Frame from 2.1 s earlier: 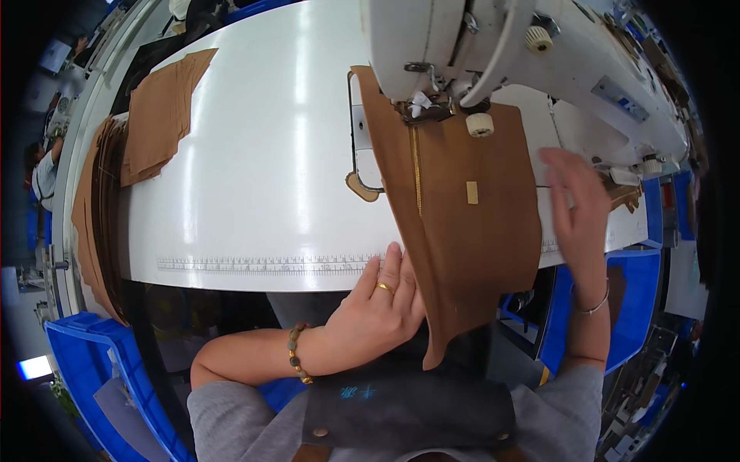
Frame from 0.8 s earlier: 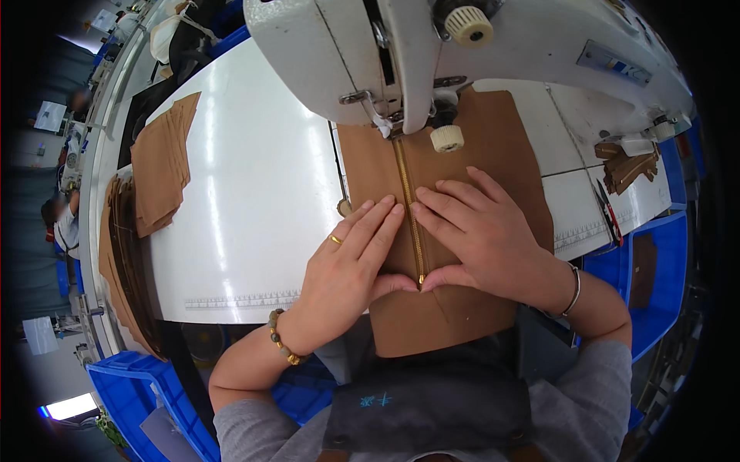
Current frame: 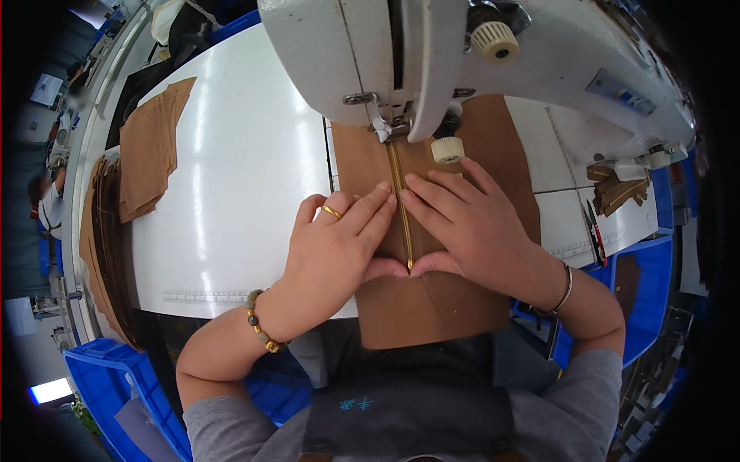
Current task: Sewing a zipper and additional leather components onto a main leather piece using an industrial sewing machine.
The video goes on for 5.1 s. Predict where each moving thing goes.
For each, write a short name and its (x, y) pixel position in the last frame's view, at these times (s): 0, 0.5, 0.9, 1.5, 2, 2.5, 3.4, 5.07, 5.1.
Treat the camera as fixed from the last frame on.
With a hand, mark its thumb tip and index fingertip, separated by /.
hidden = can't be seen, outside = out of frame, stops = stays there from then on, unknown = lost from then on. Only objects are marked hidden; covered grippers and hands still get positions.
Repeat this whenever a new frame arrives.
large brown leather panel with zipper: (430, 219) (427, 195) (428, 195) (425, 191) (425, 165) (425, 152) stops
left hand: (394, 274)/(390, 198) (388, 222)/(381, 154) (386, 223)/(375, 167) (390, 253)/(393, 190) (389, 217)/(386, 162) (390, 200)/(382, 160) (396, 219)/(386, 170) (388, 201)/(378, 156) (387, 199)/(377, 156)
right hand: (419, 272)/(410, 196) (407, 223)/(404, 168) (410, 225)/(413, 179) (412, 243)/(409, 194) (408, 211)/(407, 172) (411, 192)/(405, 161) (432, 161)/(419, 145) (417, 178)/(421, 142) (424, 167)/(431, 133)

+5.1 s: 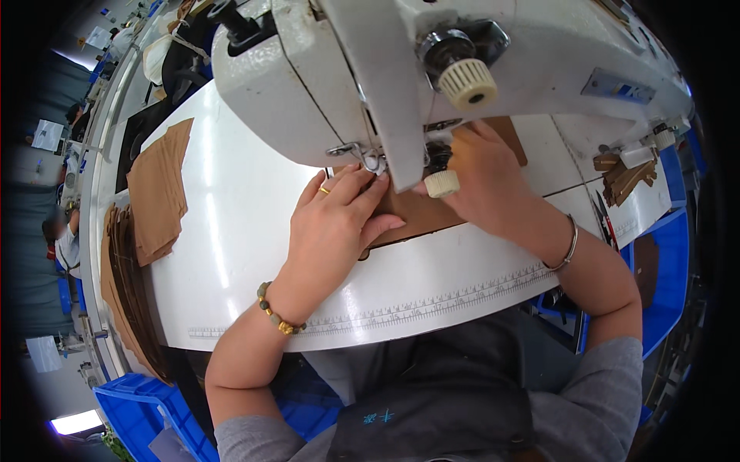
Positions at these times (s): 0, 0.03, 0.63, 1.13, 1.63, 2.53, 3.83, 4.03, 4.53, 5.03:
large brown leather panel with zipper: (425, 167) (426, 168) (470, 199) (463, 202) (463, 193) (462, 196) (454, 160) (447, 161) (448, 187) (464, 299)
red-handled thread snips: (605, 218) (605, 218) (605, 218) (605, 218) (605, 218) (605, 218) (605, 218) (605, 218) (610, 215) (494, 227)
left hand: (396, 224)/(380, 181) (394, 223)/(379, 180) (394, 237)/(379, 187) (403, 244)/(379, 186) (396, 234)/(371, 185) (397, 232)/(374, 179) (383, 216)/(374, 173) (406, 250)/(400, 198) (388, 274)/(405, 238) (404, 375)/(420, 353)
right hand: (422, 197)/(422, 160) (428, 185)/(431, 148) (427, 267)/(420, 237) (418, 232)/(410, 193) (412, 223)/(412, 186) (452, 120)/(448, 108) (287, 328)/(299, 299) (312, 331)/(308, 292) (613, 226)/(618, 210) (506, 244)/(506, 218)

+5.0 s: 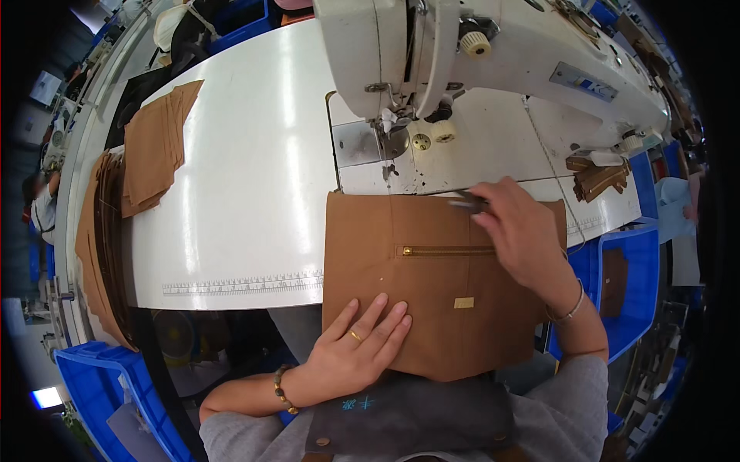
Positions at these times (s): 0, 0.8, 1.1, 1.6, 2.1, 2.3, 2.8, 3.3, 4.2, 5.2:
large brown leather panel with zipper: (439, 281) (429, 287) (412, 277) (644, 269) (615, 281) (615, 281) (615, 281) (615, 281) (615, 281) hidden
red-handled thread snips: (474, 204) (475, 163) (565, 186) stops
brown zipper strip with gold teeth: hidden hidden hidden hidden hidden (602, 173) (631, 193) (445, 255) (451, 257) (439, 233)
small brown rectangular piece: hidden hidden hidden hidden hidden hidden (161, 130) (142, 147) (161, 138) (386, 243)
left hand: (384, 343)/(401, 320) (375, 341)/(394, 324) (360, 328)/(378, 312) (317, 284)/(322, 260) (334, 283)/(331, 250) (337, 284)/(333, 248) (340, 287)/(345, 255) (184, 158)/(179, 153) (139, 148)/(144, 141) (365, 192)/(343, 165)
right hand: (485, 218)/(486, 194) (482, 175)/(484, 163) (459, 232)/(478, 220) (667, 302)/(661, 299) (612, 175)/(610, 165) (608, 170)/(606, 166) (624, 194)/(628, 181) (446, 257)/(433, 247) (447, 246)/(434, 237) (426, 202)/(404, 177)

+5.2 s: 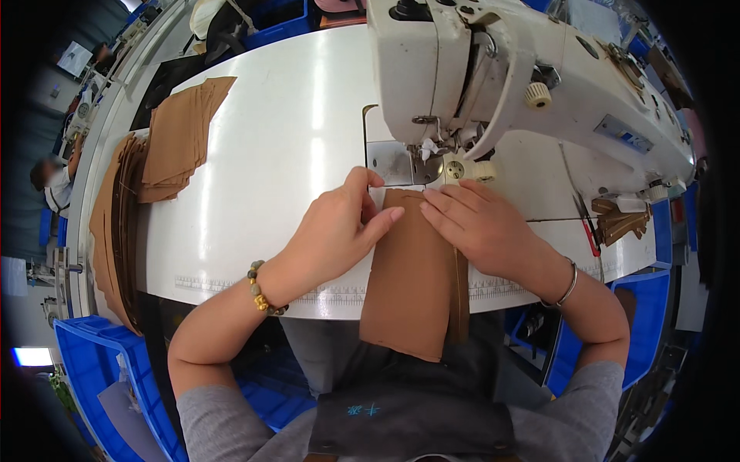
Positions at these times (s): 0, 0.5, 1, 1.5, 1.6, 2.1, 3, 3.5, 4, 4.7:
brown zipper strip with gold teeth: (460, 263) (472, 250) (468, 251) (469, 251) (469, 250) (471, 251) (470, 251) (469, 252) (461, 257) (469, 251)
small brown rectangular piece: (410, 275) (425, 259) (422, 258) (418, 256) (418, 256) (419, 254) (424, 254) (423, 255) (419, 255) (426, 245)
left hand: (392, 213)/(373, 183) (377, 180)/(366, 180) (399, 163)/(394, 155) (403, 151)/(405, 140) (399, 153)/(403, 141) (350, 196)/(374, 163) (375, 182)/(389, 162) (377, 185)/(398, 159) (389, 189)/(385, 172) (387, 234)/(408, 196)
right hand: (452, 230)/(433, 203) (455, 212)/(430, 196) (455, 214)/(432, 195) (462, 210)/(432, 197) (464, 210)/(433, 197) (460, 213)/(433, 195) (462, 209)/(429, 196) (457, 212)/(436, 197) (444, 222)/(423, 201) (456, 210)/(429, 193)

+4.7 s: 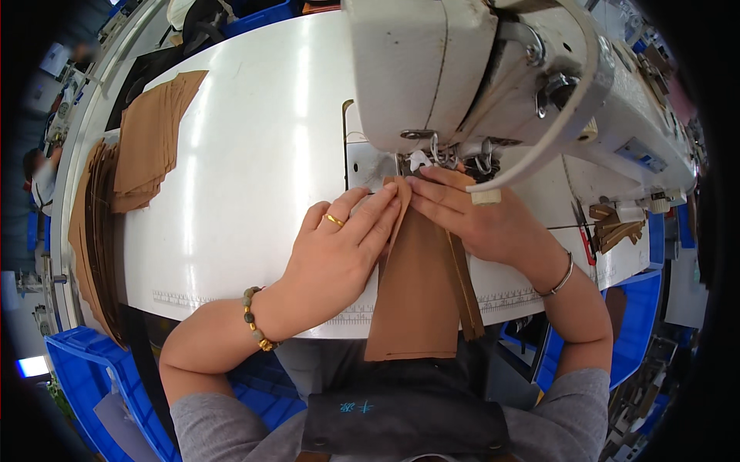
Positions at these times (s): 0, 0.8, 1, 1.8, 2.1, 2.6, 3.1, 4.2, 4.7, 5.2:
brown zipper strip with gold teeth: (459, 261) (456, 256) (460, 248) (403, 227) (406, 223) (400, 225) (399, 229) (420, 251) stops
small brown rectangular piece: (414, 273) (428, 266) (433, 254) (423, 224) (424, 223) (420, 232) (422, 236) (451, 258) stops
left hand: (370, 244)/(394, 203) (400, 244)/(401, 190) (401, 230)/(400, 177) (379, 335)/(394, 317) (373, 329)/(392, 310) (368, 290)/(389, 272) (385, 254)/(380, 182) (397, 280)/(396, 205) (401, 286)/(396, 215) (417, 286)/(396, 194)
right hand: (446, 216)/(416, 198) (438, 219)/(425, 199) (441, 205)/(423, 185) (399, 310)/(391, 289) (404, 310)/(406, 299) (391, 329)/(393, 299) (395, 343)/(395, 319) (430, 224)/(409, 202) (444, 215)/(420, 198) (434, 232)/(418, 208)

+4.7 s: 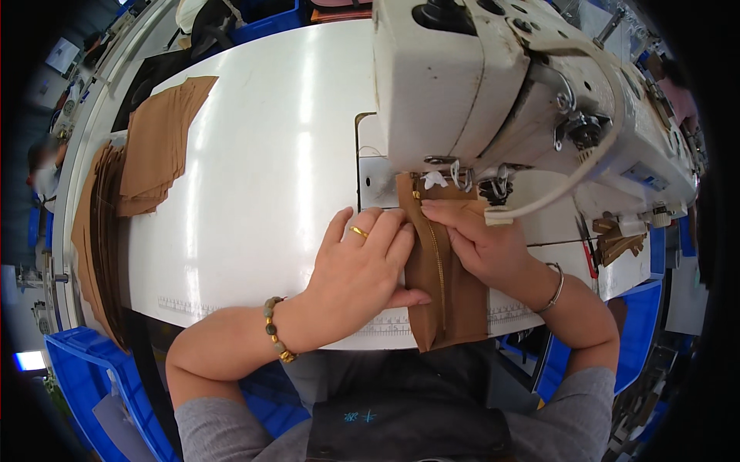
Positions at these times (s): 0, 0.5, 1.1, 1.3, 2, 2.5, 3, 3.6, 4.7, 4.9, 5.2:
left hand: (408, 298)/(405, 229) (424, 298)/(405, 208) (420, 296)/(403, 219) (419, 297)/(404, 217) (423, 301)/(407, 217) (423, 294)/(410, 213) (426, 296)/(413, 212) (424, 287)/(412, 199) (384, 332)/(403, 313) (414, 290)/(423, 239) (419, 307)/(424, 241)
right hand: (452, 229)/(429, 212) (442, 246)/(426, 223) (435, 244)/(424, 222) (439, 249)/(428, 223) (438, 259)/(430, 224) (446, 265)/(431, 219) (440, 261)/(434, 218) (440, 251)/(434, 209) (432, 341)/(422, 328) (425, 350)/(421, 337) (436, 307)/(429, 281)

